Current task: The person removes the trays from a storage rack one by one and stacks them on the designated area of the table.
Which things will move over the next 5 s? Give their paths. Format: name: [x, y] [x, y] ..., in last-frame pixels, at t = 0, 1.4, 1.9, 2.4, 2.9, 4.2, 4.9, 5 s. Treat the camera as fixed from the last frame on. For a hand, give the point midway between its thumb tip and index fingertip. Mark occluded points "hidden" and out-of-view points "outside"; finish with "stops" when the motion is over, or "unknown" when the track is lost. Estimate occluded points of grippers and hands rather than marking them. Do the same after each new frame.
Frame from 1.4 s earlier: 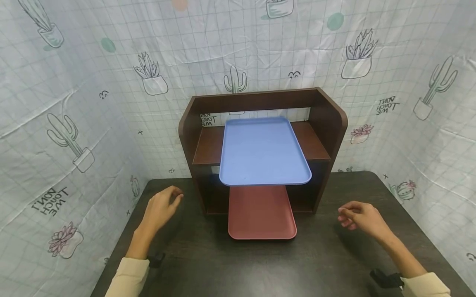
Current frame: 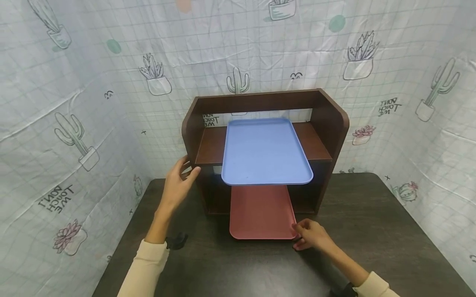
pink plastic tray: [261, 205] [265, 206] [270, 207] [272, 206] [274, 205] [268, 213] [271, 225] [272, 228]
right hand: [301, 226] [290, 231] [296, 224] [301, 226] [309, 226] [319, 214] [324, 218] [323, 219]

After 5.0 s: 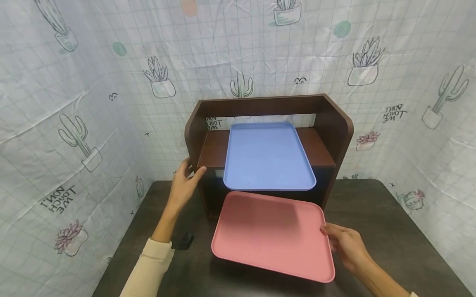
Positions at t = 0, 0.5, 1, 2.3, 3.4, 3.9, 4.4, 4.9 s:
pink plastic tray: [274, 233] [270, 249] [269, 259] stops
right hand: [326, 226] [323, 236] [319, 245] [320, 244] [319, 229] [306, 210] [291, 192] [282, 182]

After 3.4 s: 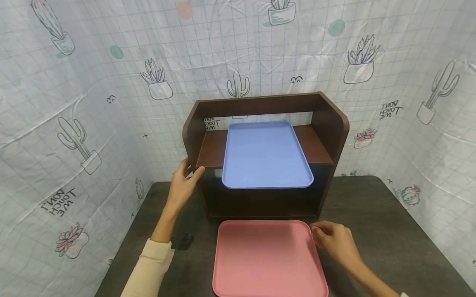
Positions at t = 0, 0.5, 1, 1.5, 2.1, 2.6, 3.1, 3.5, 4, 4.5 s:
blue plastic tray: [264, 153] [264, 153] [264, 153] [264, 152] [272, 154] [275, 153] [275, 154] [273, 154] [271, 155] [270, 157]
right hand: [318, 226] [305, 207] [289, 190] [280, 180] [295, 177] [303, 176] [306, 176] [311, 176] [317, 171] [324, 169]

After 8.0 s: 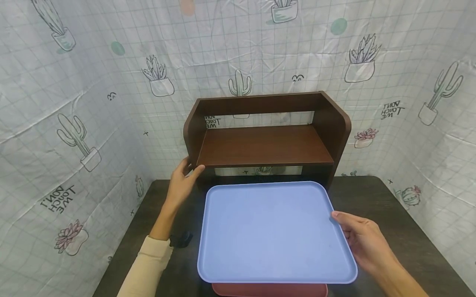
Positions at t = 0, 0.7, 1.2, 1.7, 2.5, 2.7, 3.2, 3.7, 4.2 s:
blue plastic tray: [273, 230] [271, 242] [267, 246] [266, 253] stops
right hand: [338, 217] [331, 228] [325, 234] [320, 239] [318, 245] stops

